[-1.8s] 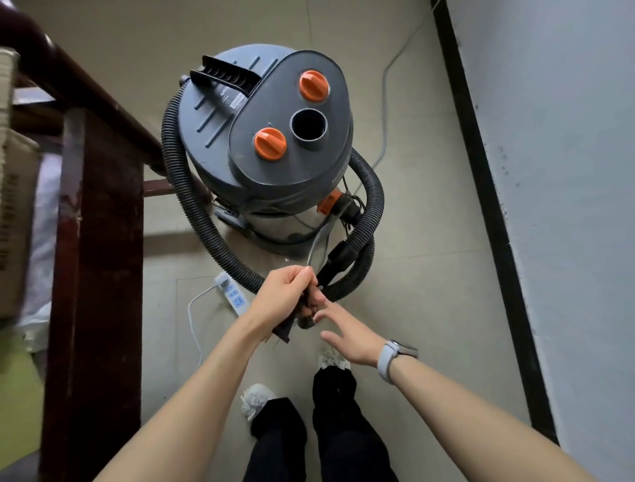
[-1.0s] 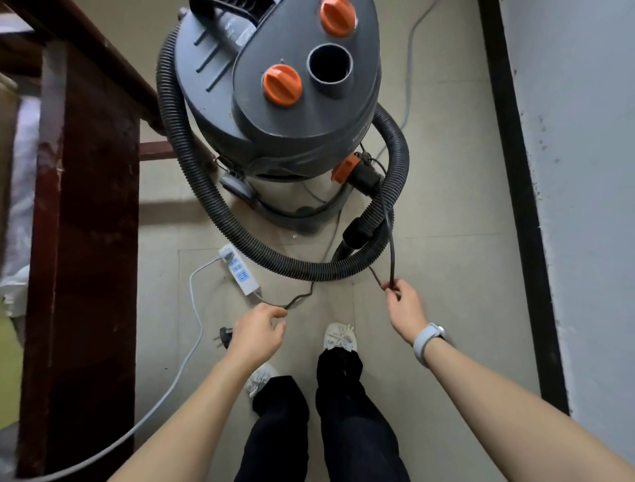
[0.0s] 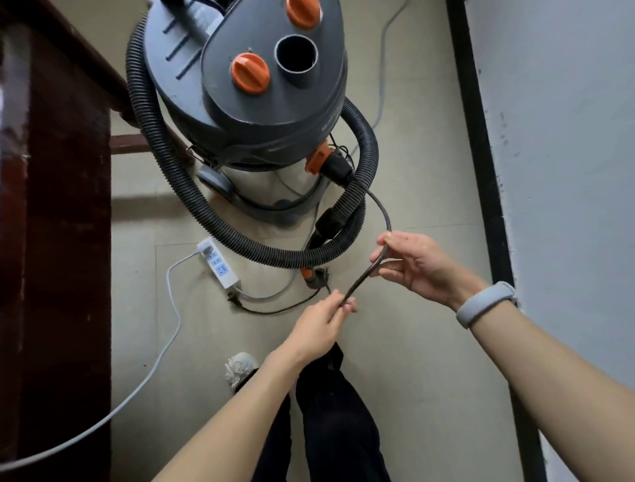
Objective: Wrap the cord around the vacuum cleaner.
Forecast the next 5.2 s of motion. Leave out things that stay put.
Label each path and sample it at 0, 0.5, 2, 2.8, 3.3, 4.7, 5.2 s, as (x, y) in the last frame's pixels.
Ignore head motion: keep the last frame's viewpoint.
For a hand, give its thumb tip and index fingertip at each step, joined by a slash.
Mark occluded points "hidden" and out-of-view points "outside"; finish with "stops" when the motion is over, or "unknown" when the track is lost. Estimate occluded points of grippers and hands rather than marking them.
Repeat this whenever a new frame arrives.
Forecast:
black power cord with plug: (365, 273) (294, 269) hidden outside outside outside outside
left hand: (346, 302)/(357, 298) (266, 197)/(291, 210) unknown
right hand: (384, 232)/(379, 240) (318, 340)/(318, 345) unknown

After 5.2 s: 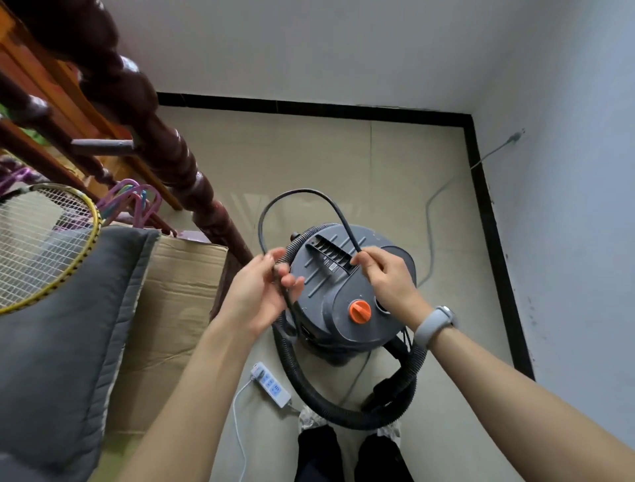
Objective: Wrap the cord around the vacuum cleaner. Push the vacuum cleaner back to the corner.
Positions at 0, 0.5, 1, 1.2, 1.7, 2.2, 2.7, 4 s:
black power cord with plug: (303, 191) (284, 263) (253, 316) (257, 293) (258, 229) (309, 197) (365, 196) hidden
left hand: (273, 253)/(285, 250) (233, 278)/(242, 270) (241, 288)/(244, 289) (254, 292)/(256, 275) (228, 274)/(234, 268) (246, 246)/(246, 243) (317, 195)/(304, 201) (360, 299)/(332, 277)
right hand: (358, 253)/(352, 265) (282, 369)/(297, 382) (324, 307)/(300, 297) (283, 283)/(262, 244) (277, 197)/(290, 194) (382, 167)/(379, 164) (417, 198)/(410, 197) (386, 283)/(376, 259)

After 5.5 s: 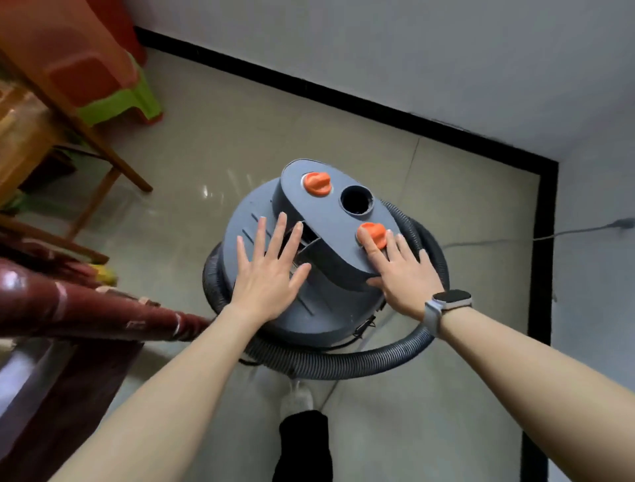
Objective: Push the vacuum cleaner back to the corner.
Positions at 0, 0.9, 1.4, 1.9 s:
gray canister vacuum cleaner with orange knobs: (322, 260) (271, 138) (224, 85) (186, 49)
black power cord with plug: (355, 336) (315, 167) (265, 90) (227, 46)
left hand: (307, 262)/(297, 220) (260, 107)/(236, 84) (206, 48)/(177, 32) (166, 5)/(141, 5)
right hand: (366, 272)/(364, 224) (288, 126)/(285, 79) (232, 63)/(221, 23) (190, 12)/outside

